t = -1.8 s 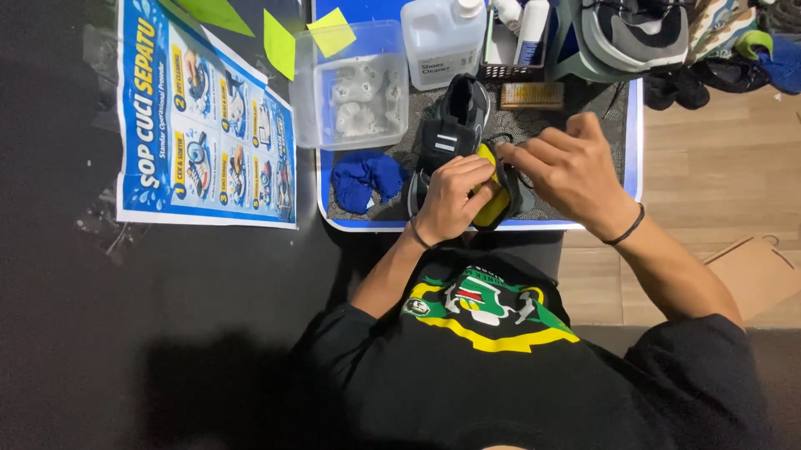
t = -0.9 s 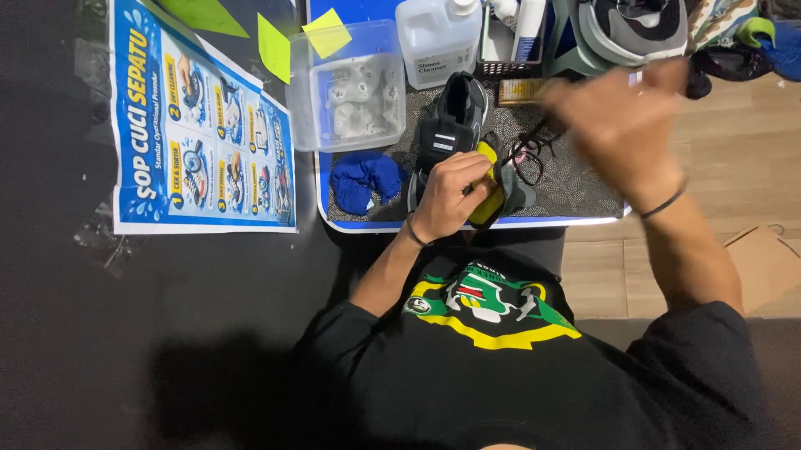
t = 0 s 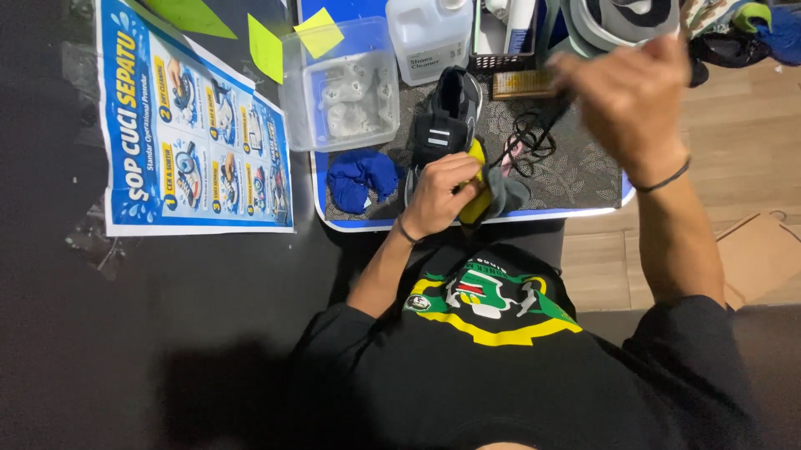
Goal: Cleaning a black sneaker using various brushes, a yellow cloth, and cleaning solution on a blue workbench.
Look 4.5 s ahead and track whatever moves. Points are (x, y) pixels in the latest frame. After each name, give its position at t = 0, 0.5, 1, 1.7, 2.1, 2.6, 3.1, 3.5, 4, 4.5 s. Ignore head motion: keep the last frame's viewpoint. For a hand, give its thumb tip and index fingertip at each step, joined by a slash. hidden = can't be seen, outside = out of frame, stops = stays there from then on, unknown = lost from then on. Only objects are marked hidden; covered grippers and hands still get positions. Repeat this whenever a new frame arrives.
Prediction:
yellow and gray cloth: (488, 186) (480, 185) (483, 186) (485, 184) (486, 183) (486, 190) (484, 185) (482, 185) (477, 180) (477, 173)
black shoelace: (529, 138) (507, 152) (494, 119) (497, 121) (502, 120) (501, 115) (499, 135) (513, 130) (518, 126) (531, 128)
left hand: (479, 175)/(466, 187) (470, 168)/(462, 178) (468, 172)/(460, 184) (472, 172)/(468, 184) (474, 172)/(467, 183) (481, 172)/(470, 186) (471, 175)/(463, 186) (472, 179)/(467, 192) (458, 162)/(461, 169) (448, 155)/(454, 159)
right hand: (552, 62)/(553, 71) (496, 146)/(477, 140) (529, 114)/(488, 87) (536, 92)/(500, 71) (515, 106)/(503, 122) (502, 147)/(477, 147) (530, 125)/(488, 95) (579, 84)/(558, 90) (587, 114)/(548, 100) (781, 131)/(749, 134)

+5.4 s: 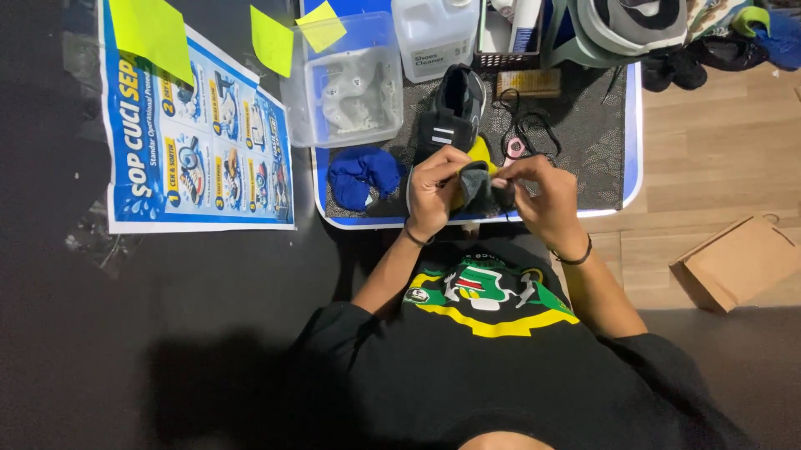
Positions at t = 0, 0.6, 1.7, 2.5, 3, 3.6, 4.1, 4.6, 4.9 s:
yellow and gray cloth: (473, 179) (478, 181) (484, 185) (484, 192) (480, 191) (477, 195) (491, 191) (491, 198) (485, 196)
black shoelace: (526, 131) (520, 127) (523, 126) (519, 124) (514, 124) (519, 194) (531, 130) (538, 136) (504, 131)
left hand: (475, 168)/(485, 170) (481, 175)/(489, 149) (487, 176)/(492, 157) (485, 178)/(485, 193) (481, 173)/(481, 189) (479, 171)/(473, 188) (488, 175)/(476, 198) (491, 191)/(488, 203) (479, 169)/(476, 193)
right hand: (500, 176)/(499, 172) (498, 167)/(491, 168) (504, 175)/(495, 166) (505, 164)/(503, 172) (509, 161)/(495, 165) (495, 149)/(469, 145) (538, 86)/(506, 78) (592, 55)/(568, 60) (511, 177)/(477, 135)

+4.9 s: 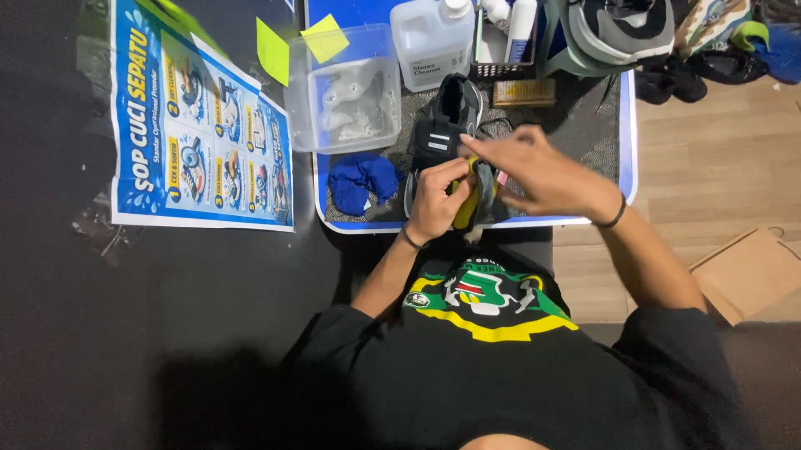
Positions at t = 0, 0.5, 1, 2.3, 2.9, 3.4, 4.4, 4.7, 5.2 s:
black shoelace: (497, 135) (494, 158) (491, 181) (502, 135) (508, 132) (503, 169) (494, 186) (504, 167) (494, 132)
right hand: (506, 181)/(471, 138) (512, 142)/(502, 154) (498, 169)/(468, 151) (530, 108)/(509, 82) (550, 66)/(515, 65) (511, 121)/(499, 131) (493, 159)/(463, 152) (511, 119)/(498, 129) (493, 149)/(472, 155)

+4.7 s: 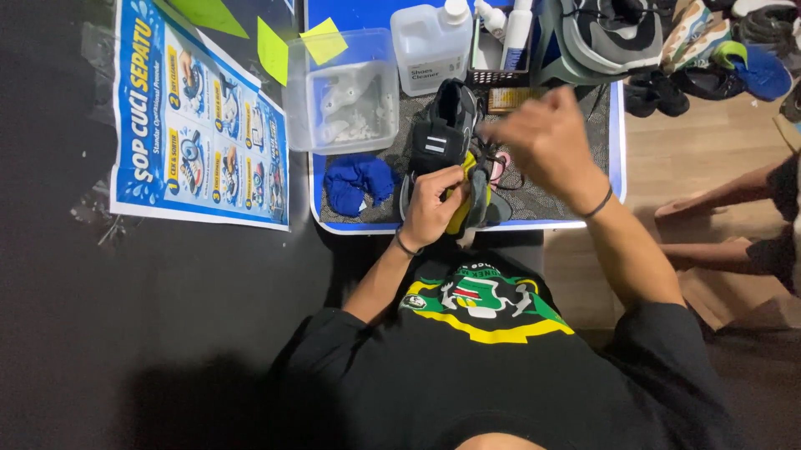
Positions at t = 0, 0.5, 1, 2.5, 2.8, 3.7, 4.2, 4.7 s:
yellow and gray cloth: (473, 198) (470, 198) (470, 195) (462, 168) (469, 164) (476, 173) (482, 180) (466, 166)
black shoelace: (501, 169) (491, 134) (484, 169) (486, 135) (482, 130) (490, 137) (498, 156) (487, 139)
left hand: (465, 179)/(462, 199) (459, 173)/(455, 193) (459, 167)/(461, 188) (448, 164)/(456, 154) (459, 178)/(458, 133) (466, 174)/(484, 166) (481, 180)/(483, 176) (460, 157)/(465, 161)
right hand: (508, 122)/(495, 132) (490, 150)/(469, 156) (483, 146)/(461, 141) (473, 170)/(472, 168) (484, 161)/(477, 158) (529, 158)/(490, 148) (554, 147)/(520, 145) (508, 153)/(498, 140)

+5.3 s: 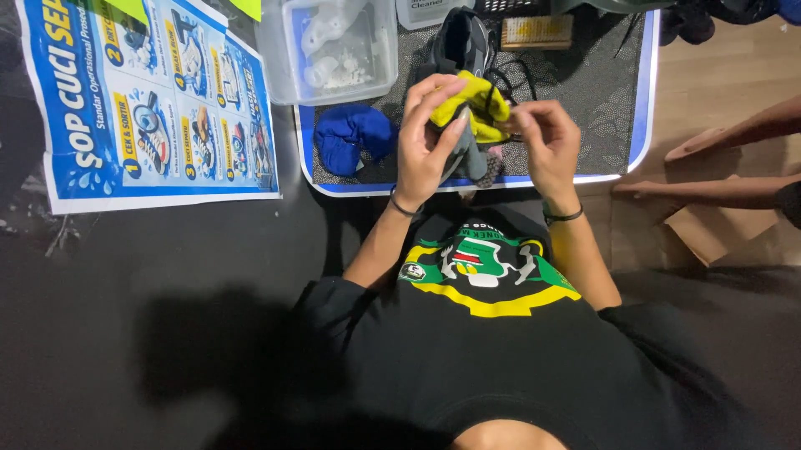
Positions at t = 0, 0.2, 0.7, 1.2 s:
yellow and gray cloth: (471, 119) (458, 96) (433, 90) (467, 92)
black shoelace: (513, 94) (523, 106) (539, 116) (568, 98)
left hand: (460, 115)/(461, 86) (435, 109)/(429, 76) (392, 115)/(391, 80) (437, 129)/(438, 91)
right hand: (519, 113)/(516, 112) (579, 94)/(568, 99) (633, 96)/(631, 80) (502, 152)/(525, 99)

